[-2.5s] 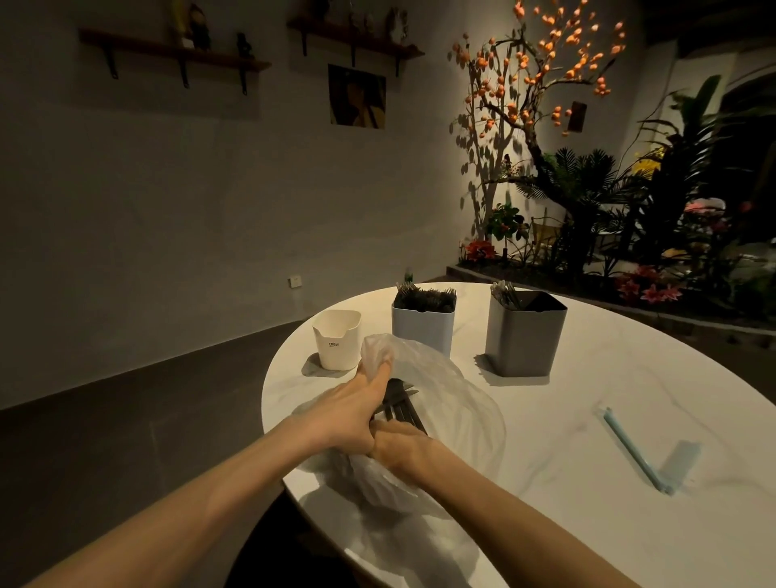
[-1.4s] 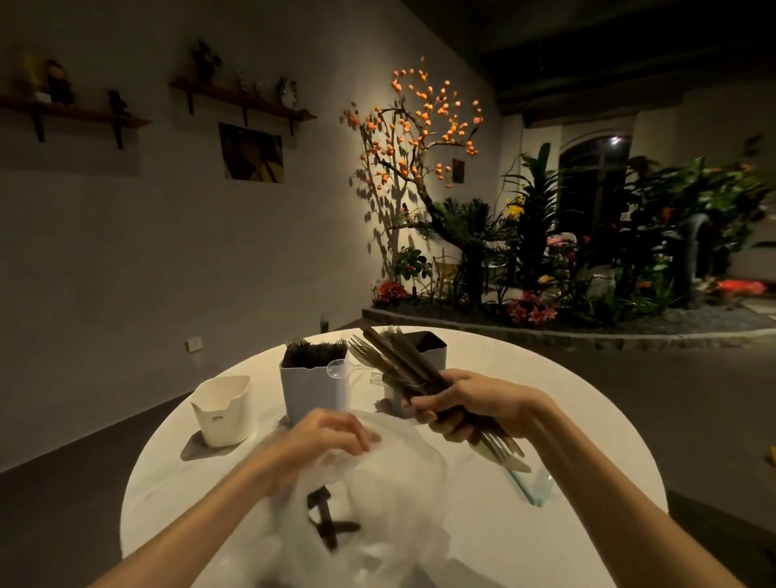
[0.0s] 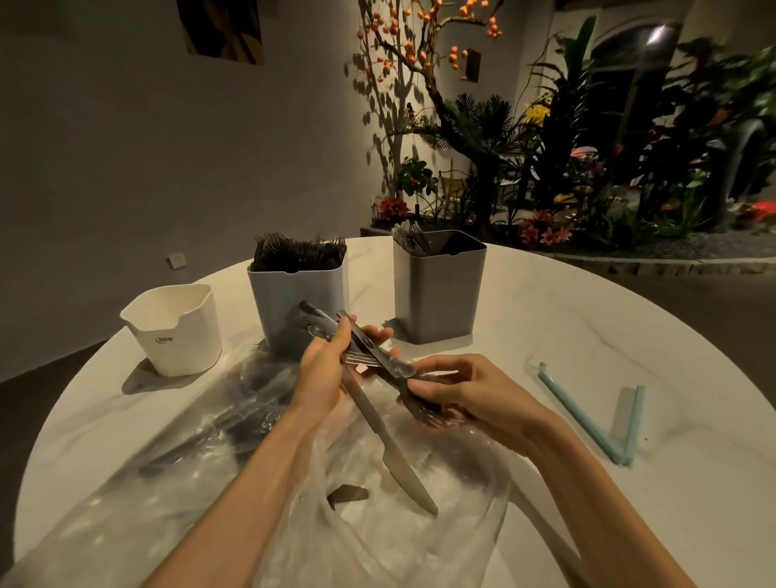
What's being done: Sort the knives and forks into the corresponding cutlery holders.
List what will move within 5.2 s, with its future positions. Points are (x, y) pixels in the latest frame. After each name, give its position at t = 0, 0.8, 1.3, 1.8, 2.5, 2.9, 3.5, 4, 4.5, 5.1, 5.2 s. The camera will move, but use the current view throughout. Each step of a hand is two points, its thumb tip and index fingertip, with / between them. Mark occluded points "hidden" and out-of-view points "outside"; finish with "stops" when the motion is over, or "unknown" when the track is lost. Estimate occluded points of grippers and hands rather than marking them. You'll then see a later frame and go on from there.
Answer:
bunch of dark plastic cutlery, mostly knives: (373, 382) (372, 383) (381, 383) (391, 386) (407, 403) (415, 428) (416, 420) stops
small clear plastic spoons: (376, 356) (414, 356) (419, 341) (439, 341) (433, 338) (439, 344) (410, 357) (409, 335) (289, 274) (127, 265) (133, 265)
left hand: (348, 319)/(367, 328) (370, 343)/(361, 315) (383, 354)/(379, 328) (383, 353)/(390, 337) (409, 362)/(416, 352) (400, 334)/(398, 375) (333, 281)/(360, 288) (420, 361)/(431, 364) (315, 301)/(329, 309) (180, 268)/(161, 221) (166, 274)/(129, 204)
right hand: (409, 384)/(399, 372) (447, 362)/(442, 352) (408, 357)/(415, 354) (444, 345)/(446, 357) (431, 342)/(417, 364) (435, 353)/(421, 374) (421, 362)/(420, 380) (405, 333)/(415, 345) (266, 267)/(278, 278) (65, 217)/(118, 240) (92, 213)/(128, 235)

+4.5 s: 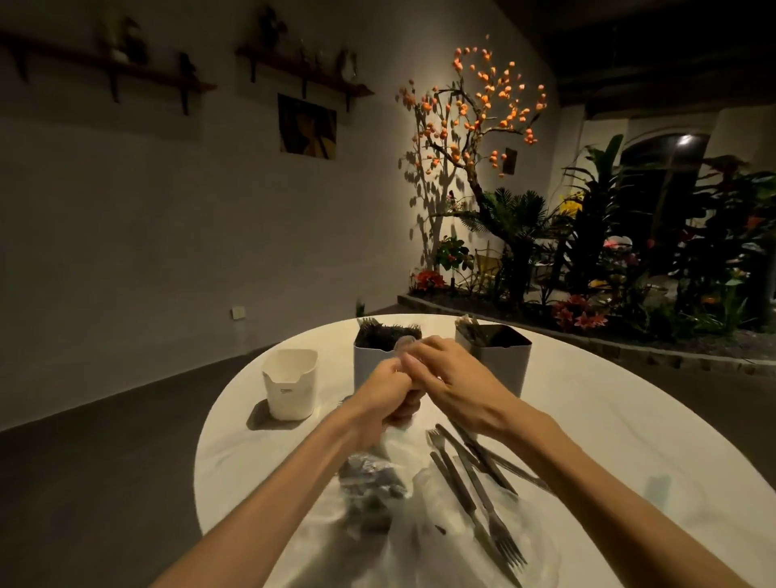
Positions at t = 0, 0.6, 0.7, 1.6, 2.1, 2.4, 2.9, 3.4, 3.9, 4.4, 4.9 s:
translucent plastic bag: (394, 521) (394, 521) (394, 521) (394, 521) (394, 521) (394, 521) (394, 521) (427, 520) (462, 489) (448, 520) (448, 520)
bunch of dark plastic cutlery, mostly knives: (473, 489) (473, 489) (473, 489) (473, 489) (473, 489) (473, 489) (462, 489) (493, 438) (523, 351) (541, 345) (465, 458)
small clear plastic spoons: (405, 361) (288, 341) (283, 338) (276, 361) hidden hidden hidden hidden hidden hidden hidden
left hand: (416, 379)/(429, 386) (320, 345)/(306, 310) (304, 347)/(282, 295) (264, 355)/(274, 343) (291, 334)/(306, 323) (422, 426)/(425, 421) (458, 486)/(439, 456) (415, 503)/(428, 495) (479, 450)/(491, 404) (508, 468)/(514, 408) (476, 411)/(484, 428)
right hand: (401, 358)/(396, 362) (265, 309)/(283, 323) (270, 304)/(282, 317) (272, 356)/(285, 362) (328, 320)/(332, 327) (434, 427)/(468, 436) (454, 471)/(471, 461) (486, 415)/(489, 425) (527, 318)/(516, 331) (540, 309)/(534, 320) (459, 435)/(446, 435)

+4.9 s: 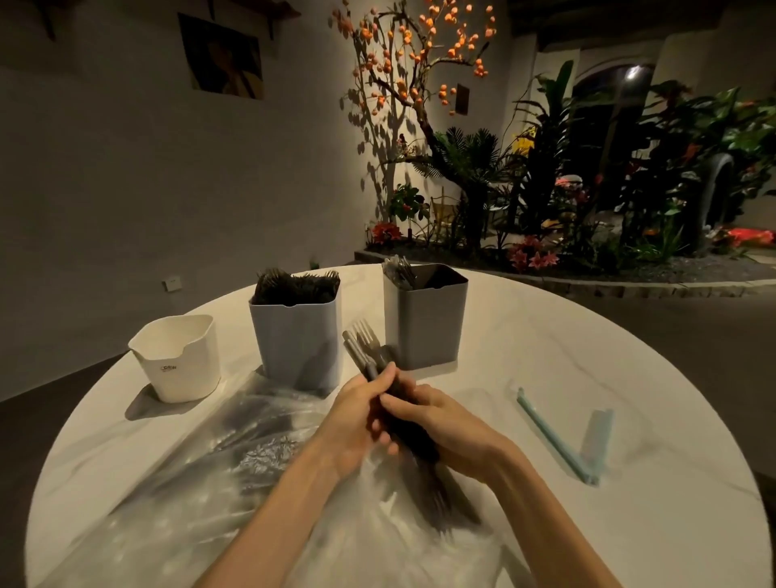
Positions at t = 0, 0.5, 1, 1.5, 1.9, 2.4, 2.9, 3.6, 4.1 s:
bunch of dark plastic cutlery, mostly knives: (400, 418) (367, 376) (355, 364) (395, 416) (383, 390) (382, 387) (394, 402) (404, 399) (407, 408)
bunch of dark plastic forks: hidden hidden (437, 345) (499, 360) (463, 374) (475, 369) (536, 363) (510, 362) (525, 367)
left hand: (401, 366)/(413, 384) (361, 345)/(362, 342) (347, 341)/(356, 327) (411, 382)/(418, 374) (406, 357)/(420, 356) (411, 366)/(418, 384) (446, 402)/(439, 418) (425, 376)/(449, 382) (440, 405)/(446, 415)
right hand: (379, 397)/(366, 398) (425, 416)/(420, 414) (440, 354)/(432, 349) (516, 345)/(501, 339) (464, 334)/(441, 351) (466, 330)/(437, 351) (539, 321)/(507, 311) (501, 324)/(473, 352) (475, 333)/(480, 343)

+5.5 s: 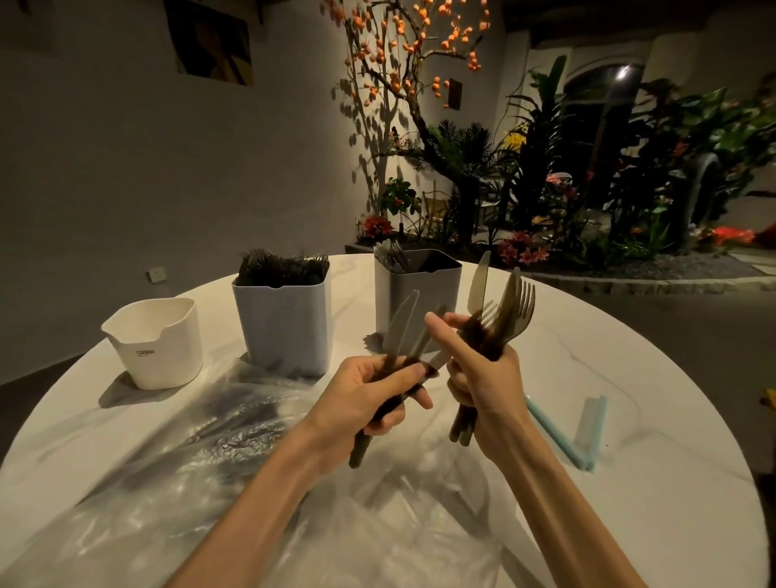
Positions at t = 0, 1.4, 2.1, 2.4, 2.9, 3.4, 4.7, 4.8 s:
bunch of dark plastic cutlery, mostly knives: (386, 378) (379, 380) (357, 320) (313, 261) (334, 316) (374, 333) (384, 338) (392, 343)
bunch of dark plastic forks: (491, 354) (500, 349) (435, 390) (449, 402) (455, 392) (454, 401) (466, 372) (455, 378)
left hand: (420, 368)/(433, 381) (396, 342)/(430, 365) (413, 297)/(413, 309) (333, 218)/(353, 237) (412, 281)/(409, 289) (426, 310)/(441, 313) (391, 284)/(410, 299) (402, 276)/(417, 305)
right hand: (432, 324)/(438, 328) (484, 308)/(462, 334) (394, 360)/(403, 396) (398, 368)/(407, 403) (413, 352)/(422, 385) (410, 356)/(413, 384) (405, 347)/(407, 344) (398, 351)/(398, 366)

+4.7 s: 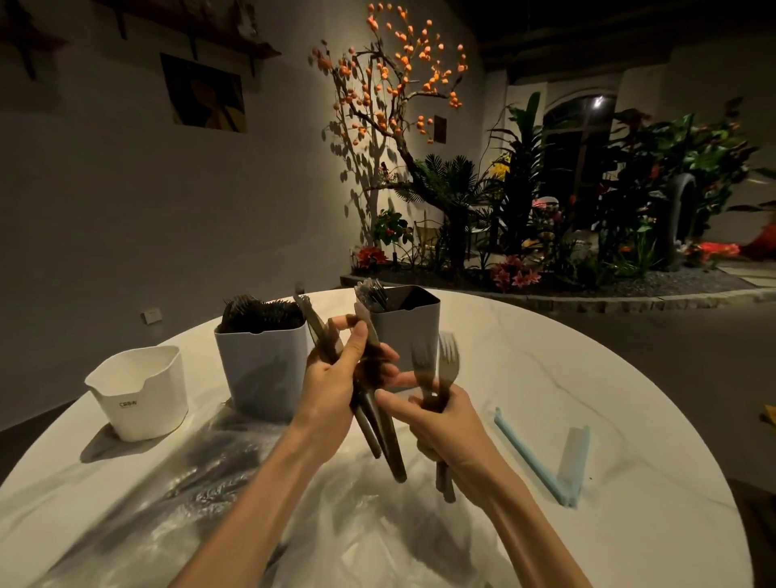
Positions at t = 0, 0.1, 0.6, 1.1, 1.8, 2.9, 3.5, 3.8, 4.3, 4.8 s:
bunch of dark plastic cutlery, mostly knives: (359, 382) (366, 386) (369, 403) (359, 391) (204, 287) (195, 319) (320, 240) (414, 226) (386, 298) hidden
bunch of dark plastic forks: (439, 412) (429, 418) (443, 420) (449, 420) (308, 239) hidden hidden hidden hidden hidden
left hand: (364, 328)/(383, 341) (372, 321)/(389, 347) (413, 395)/(395, 428) (402, 375)/(382, 413) (252, 290)/(226, 309) (236, 330)/(214, 338) (359, 282)/(349, 283) (374, 285)/(366, 262) (385, 326)/(351, 283) (361, 321)/(355, 287)
right hand: (378, 390)/(382, 386) (371, 395)/(374, 408) (408, 371)/(409, 417) (412, 373)/(424, 424) (306, 193)/(292, 233) (227, 307)/(230, 294) (282, 132)/(305, 174) (395, 135)/(403, 187) (371, 252)/(367, 266) (378, 236)/(378, 245)

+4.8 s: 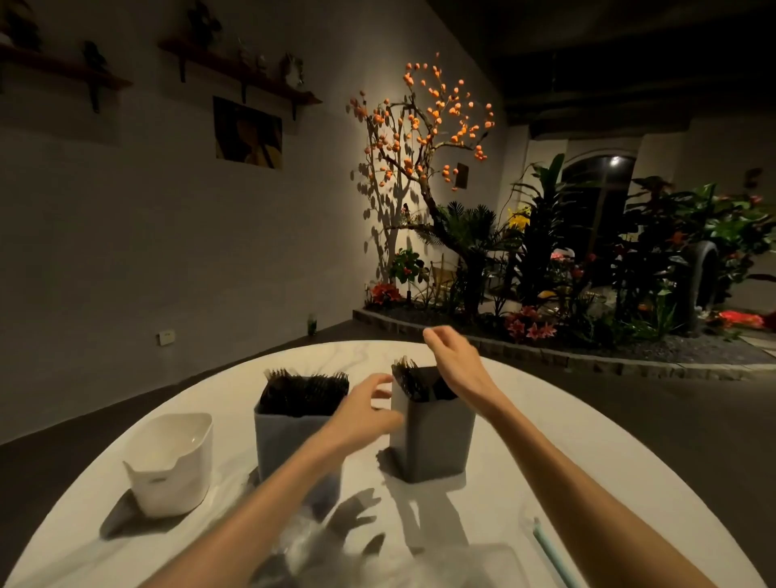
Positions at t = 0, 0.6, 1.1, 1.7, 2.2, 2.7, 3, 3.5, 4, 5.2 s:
translucent plastic bag: (364, 567) outside outside outside outside outside outside outside outside outside
bunch of dark forks with a clear spoon: hidden hidden outside outside outside outside outside (339, 587) (526, 495) (412, 534)
left hand: (402, 416)/(396, 375) outside/(324, 572) outside outside/(225, 496) outside/(184, 492) outside/(201, 478) outside/(233, 477) (209, 522)/(266, 462) outside (394, 473)/(399, 479)
right hand: (425, 327)/(422, 331) outside outside/(250, 580) outside/(283, 553) outside outside outside outside (468, 484)/(494, 498) (430, 513)/(402, 545)

